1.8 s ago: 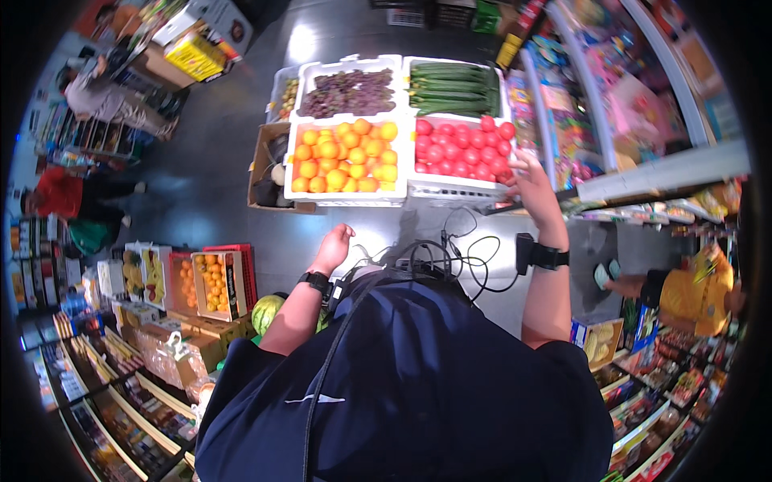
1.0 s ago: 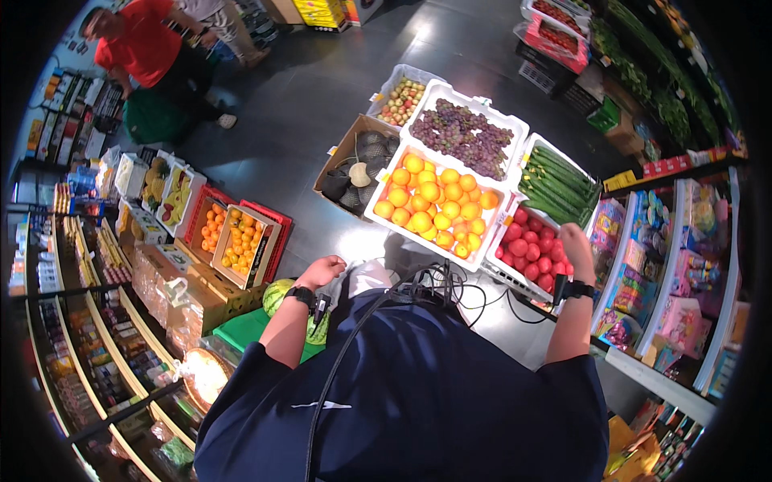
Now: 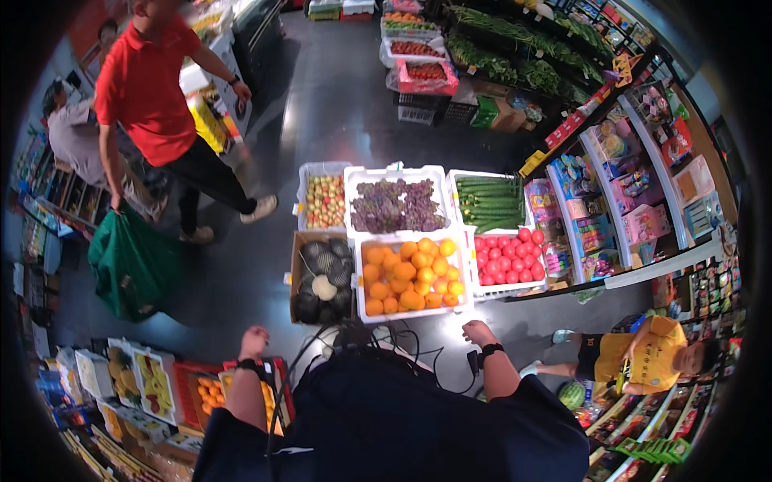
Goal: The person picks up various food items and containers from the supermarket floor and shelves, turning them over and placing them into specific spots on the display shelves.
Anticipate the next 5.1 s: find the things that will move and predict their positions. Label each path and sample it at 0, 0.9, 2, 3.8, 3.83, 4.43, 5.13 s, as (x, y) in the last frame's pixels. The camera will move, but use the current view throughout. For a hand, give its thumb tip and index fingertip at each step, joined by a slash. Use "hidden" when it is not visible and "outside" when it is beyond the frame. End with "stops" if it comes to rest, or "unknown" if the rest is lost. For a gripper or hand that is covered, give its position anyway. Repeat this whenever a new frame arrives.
left hand: (263, 331)/(267, 331) (206, 295)/(204, 296) (148, 271)/(149, 278) (241, 72)/(239, 80) (243, 73)/(241, 81) (293, 61)/(289, 63) (342, 63)/(342, 66)
right hand: (462, 326)/(463, 330) (375, 347)/(378, 351) (251, 238)/(256, 243) (333, 70)/(337, 75) (334, 68)/(338, 72) (340, 71)/(340, 78) (293, 104)/(292, 110)

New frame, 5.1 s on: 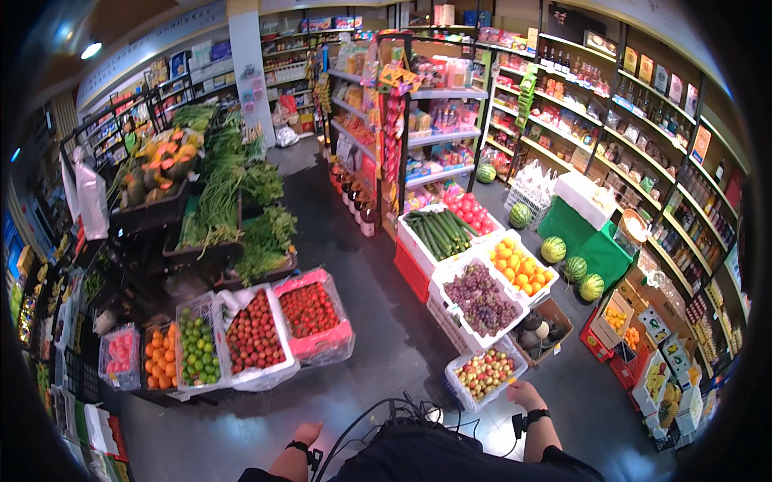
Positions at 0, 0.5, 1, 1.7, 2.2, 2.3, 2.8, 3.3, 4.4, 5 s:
left hand: (324, 423)/(321, 427) (388, 348)/(384, 350) (375, 279)/(373, 281) (337, 216)/(333, 221) (319, 187)/(317, 190) (315, 180)/(313, 182) (309, 155)/(309, 156) (332, 91)/(333, 87) (345, 74)/(345, 66) (320, 147)/(321, 149)
right hand: (510, 390)/(509, 392) (509, 324)/(510, 326) (477, 257)/(479, 260) (382, 174)/(383, 177) (352, 142)/(354, 145) (349, 137)/(351, 139) (341, 117)/(343, 119) (343, 91)/(345, 89) (344, 68)/(346, 60) (351, 115)/(351, 118)

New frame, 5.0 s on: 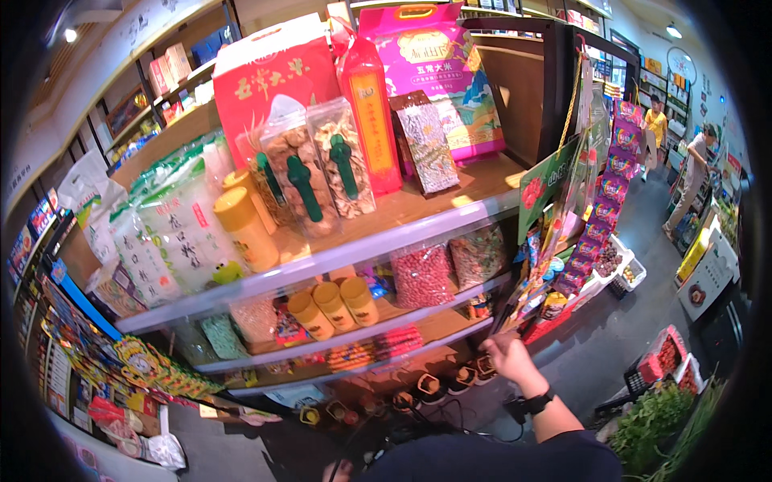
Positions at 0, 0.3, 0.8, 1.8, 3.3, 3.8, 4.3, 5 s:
clear box of light brown dried mushrooms with green label: (300, 177) (300, 177) (300, 177) (300, 177) (386, 232) (359, 286) (302, 342) (324, 315)
left hand: (350, 455)/(349, 454) (360, 441)/(359, 436) (374, 452)/(372, 450) (375, 448)/(373, 445) (318, 399)/(321, 396) (299, 355)/(299, 331) (289, 359)/(273, 298) (284, 305)/(275, 265)
right hand: (490, 343)/(487, 347) (455, 374)/(455, 373) (434, 282)/(428, 265) (397, 192)/(392, 158) (367, 282)/(399, 228) (359, 344)/(359, 288) (343, 382)/(327, 327) (355, 338)/(331, 322)

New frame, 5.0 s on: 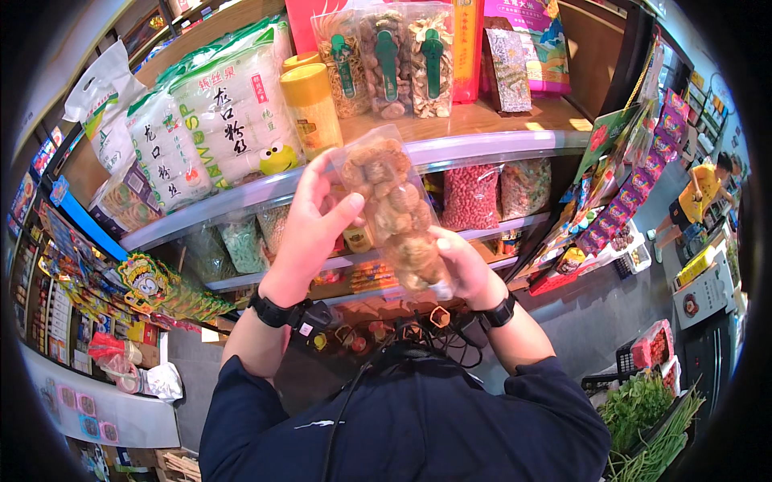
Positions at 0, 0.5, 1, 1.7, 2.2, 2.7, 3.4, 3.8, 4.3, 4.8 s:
clear box of light brown dried mushrooms with green label: (394, 214) (332, 164) outside outside outside (331, 1) hidden hidden hidden hidden
clear box of dark dried shiitake mushrooms with green label: (386, 63) (386, 63) (386, 63) (384, 66) (386, 70) (387, 70) (386, 67) (390, 63) (407, 68) (399, 67)
left hand: (358, 195)/(338, 154) (289, 129)/(271, 86) outside outside outside outside (346, 23)/(336, 11) (339, 51)/(337, 21) stops
right hand: (435, 241)/(396, 225) (382, 221)/(413, 148) (351, 19)/outside (340, 37)/(344, 9) (347, 30)/(349, 17) (352, 28)/(341, 16) (367, 13)/outside (406, 43)/(377, 9) (450, 51)/(423, 15) (437, 44)/(411, 13)

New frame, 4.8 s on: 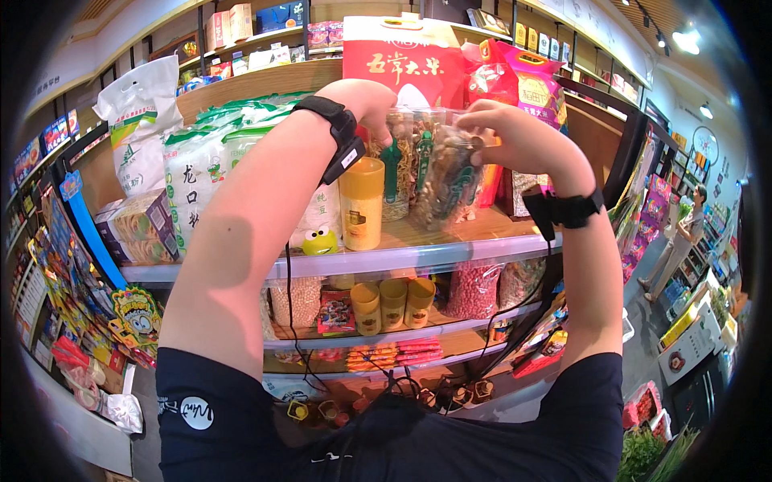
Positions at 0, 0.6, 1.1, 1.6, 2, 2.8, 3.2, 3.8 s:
clear box of dark dried shiitake mushrooms with green label: (449, 177) (475, 182) (432, 173) (433, 175) (432, 174) (431, 170) (433, 163) (409, 195)
left hand: (384, 138)/(382, 112) (378, 143)/(386, 105) (376, 145)/(387, 102) (373, 144)/(385, 101) (372, 144)/(386, 99) (375, 143)/(388, 98) (376, 143)/(387, 102) (377, 149)/(385, 105)
right hand: (480, 159)/(462, 126) (506, 158)/(492, 129) (444, 135)/(434, 113) (448, 135)/(433, 114) (447, 151)/(433, 113) (451, 143)/(441, 112) (449, 134)/(437, 105) (469, 121)/(486, 92)

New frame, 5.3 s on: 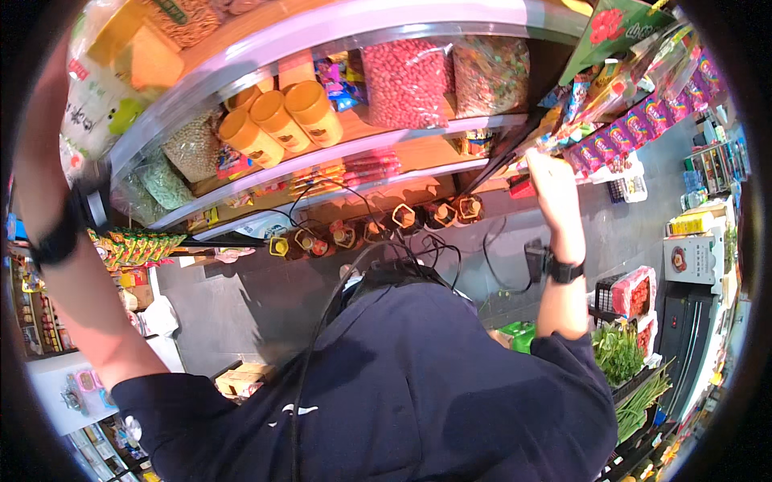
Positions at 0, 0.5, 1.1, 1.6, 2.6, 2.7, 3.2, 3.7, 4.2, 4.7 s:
right hand: (528, 156)/(535, 176) (528, 224)/(519, 208) (453, 172)/(450, 187) (367, 197)/(377, 192) (155, 69)/(170, 26) (160, 63)/(180, 25) (198, 72)/(211, 47) (412, 152)/(419, 163) (446, 160)/(453, 167) (423, 169)/(431, 169)

